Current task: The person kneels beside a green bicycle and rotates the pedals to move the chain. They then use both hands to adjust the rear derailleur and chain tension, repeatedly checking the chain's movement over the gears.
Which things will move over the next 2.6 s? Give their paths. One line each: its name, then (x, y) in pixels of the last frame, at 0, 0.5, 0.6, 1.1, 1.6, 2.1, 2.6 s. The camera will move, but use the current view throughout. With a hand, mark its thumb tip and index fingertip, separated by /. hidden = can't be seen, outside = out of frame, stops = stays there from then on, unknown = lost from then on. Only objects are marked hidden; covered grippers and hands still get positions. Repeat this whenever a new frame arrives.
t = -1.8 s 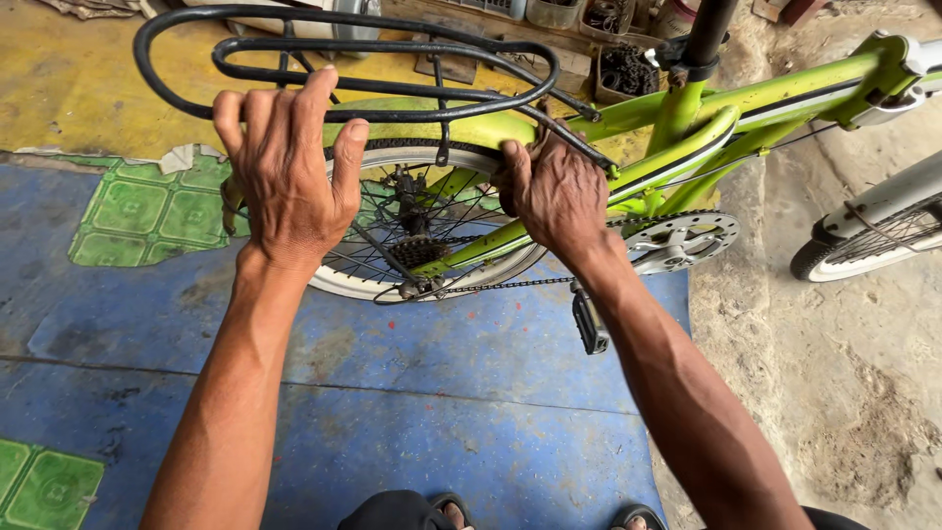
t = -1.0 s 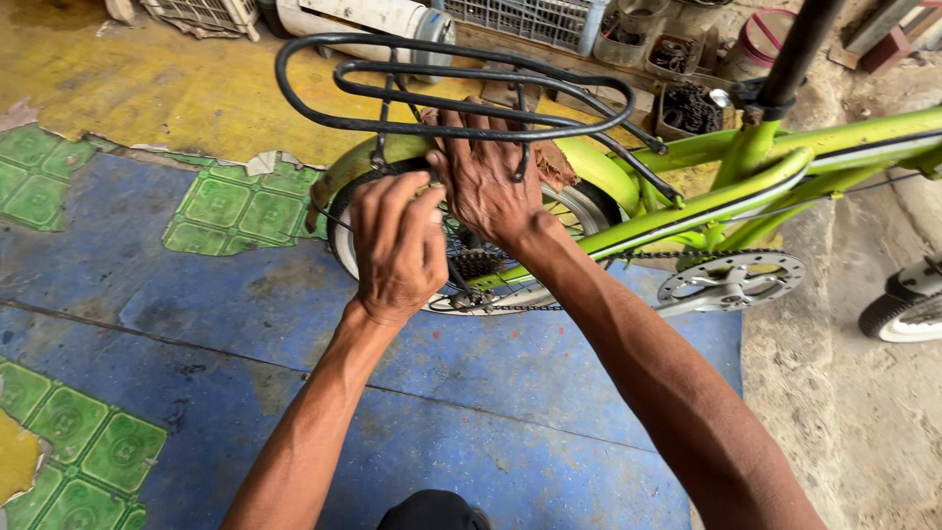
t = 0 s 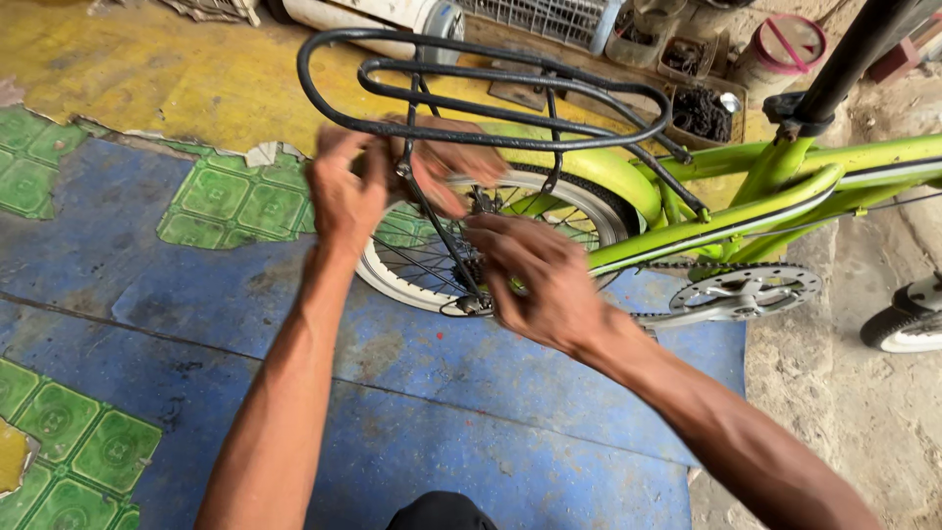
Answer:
brown rag: (449, 165) (462, 151) (461, 154) (365, 174) (323, 186) (372, 231) (397, 246)
left hand: (372, 147)/(381, 123) (439, 151)/(423, 113) (438, 160)/(420, 121) (364, 185)/(347, 145) (275, 170)/(305, 154) (329, 206)/(339, 201) (362, 223)/(359, 212)
right hand: (494, 256)/(467, 222) (841, 97)/(862, 53) (874, 61)/(925, 38) (839, 42)/(833, 42) (834, 51)/(830, 48) (822, 58)/(819, 54) (821, 61)/(817, 53)

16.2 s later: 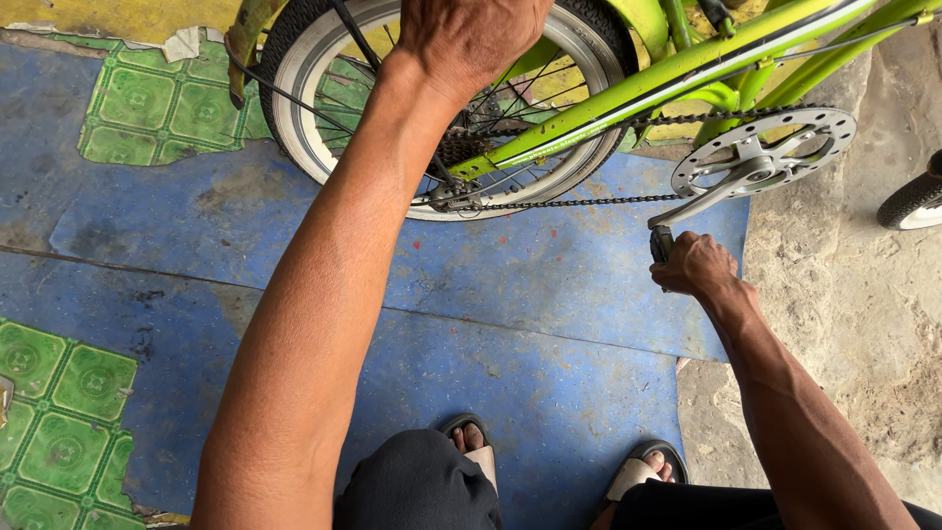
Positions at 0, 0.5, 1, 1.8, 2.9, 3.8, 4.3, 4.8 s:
green folding bicycle: (721, 62) (737, 57) (733, 11) stops
brown rag: hidden outside outside (650, 174) outside outside hidden hidden
right hand: (652, 273)/(673, 259) (653, 266)/(675, 269) (665, 213)/(701, 209) (613, 174)/(612, 172) (816, 6)/outside outside outside outside

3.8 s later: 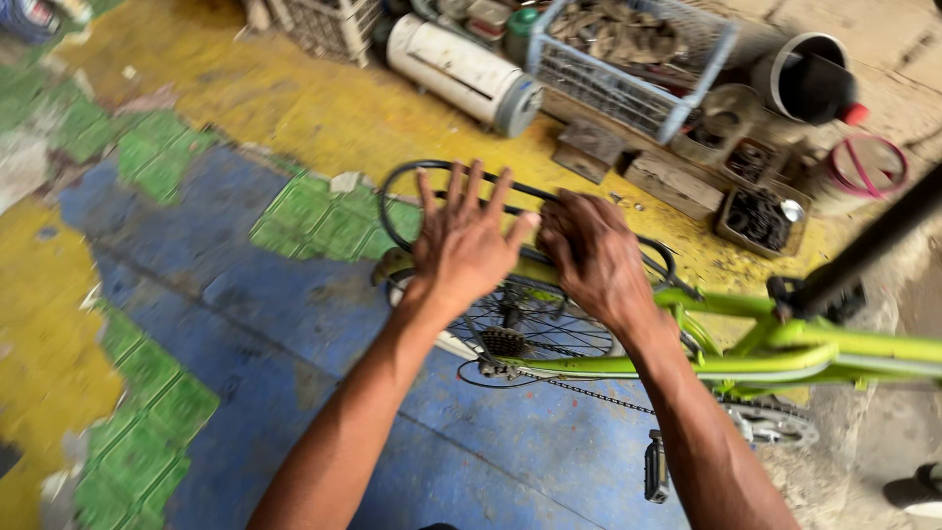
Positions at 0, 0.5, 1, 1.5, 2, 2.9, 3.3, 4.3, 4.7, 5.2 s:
green folding bicycle: (729, 353) (729, 353) (729, 353) (729, 353) (729, 353) (729, 353) (729, 353) (729, 353) (729, 353) (706, 356)
brown rag: (551, 228) (521, 55) outside outside outside outside outside (449, 308) (429, 295) (408, 282)
left hand: (529, 215)/(504, 165) (529, 221)/(498, 168) (546, 250)/(516, 166) (549, 247)/(522, 169) (555, 248)/(530, 164) (573, 286)/(549, 186) (557, 305)/(569, 179) (544, 318)/(582, 216) (539, 316)/(600, 245) (543, 304)/(599, 266)
right hand: (552, 228)/(557, 200) (556, 199)/(559, 186) (572, 189)/(576, 165) (575, 190)/(580, 166) (587, 186)/(597, 158) (622, 193)/(645, 166) (649, 205)/(681, 181) (451, 363)/(465, 377) (463, 311)/(463, 317) (452, 312)/(454, 308)

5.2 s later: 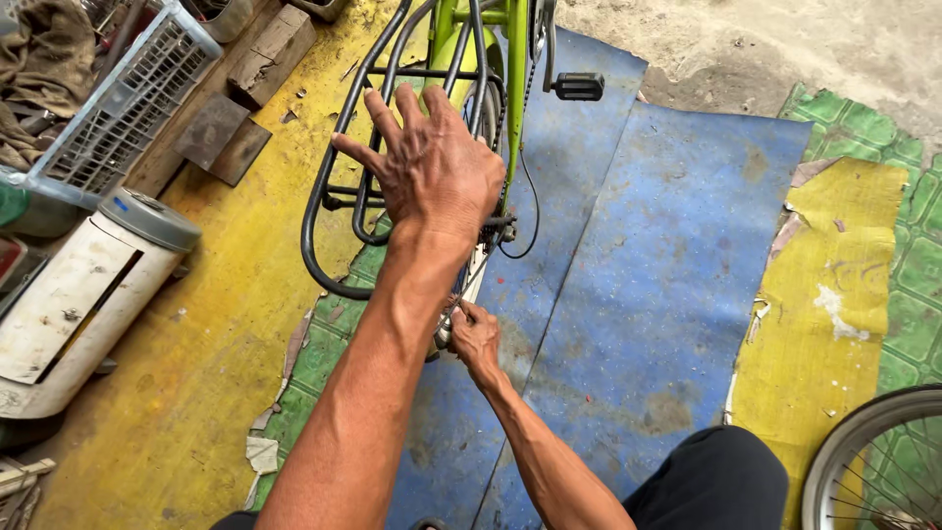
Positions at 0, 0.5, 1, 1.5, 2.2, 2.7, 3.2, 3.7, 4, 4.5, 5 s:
green folding bicycle: (486, 37) (480, 57) (461, 55) (452, 59) (435, 60) (438, 54) (453, 54) (470, 58) (482, 67) (484, 72) (484, 81)
brown rag: (453, 312) (452, 305) (435, 299) (458, 318) (446, 307) (450, 301) (453, 301) (459, 304) (474, 299) hidden hidden
left hand: (468, 155)/(422, 91) (457, 152)/(431, 104) (456, 175)/(414, 172) (426, 163)/(374, 158) (408, 166)/(347, 141) (409, 201)/(342, 149) (454, 227)/(399, 171) (477, 227)/(408, 124) (488, 213)/(433, 118) (498, 217)/(442, 128) (503, 214)/(442, 128)
right hand: (450, 297)/(442, 298) (444, 283)/(448, 285) (432, 281)/(426, 288) (454, 309)/(457, 297) (449, 315)/(446, 295) (452, 307)/(449, 291) (457, 308)/(452, 293) (465, 307)/(458, 292) (481, 295)/(483, 286) (481, 244)/(483, 248) (476, 269)/(480, 264)

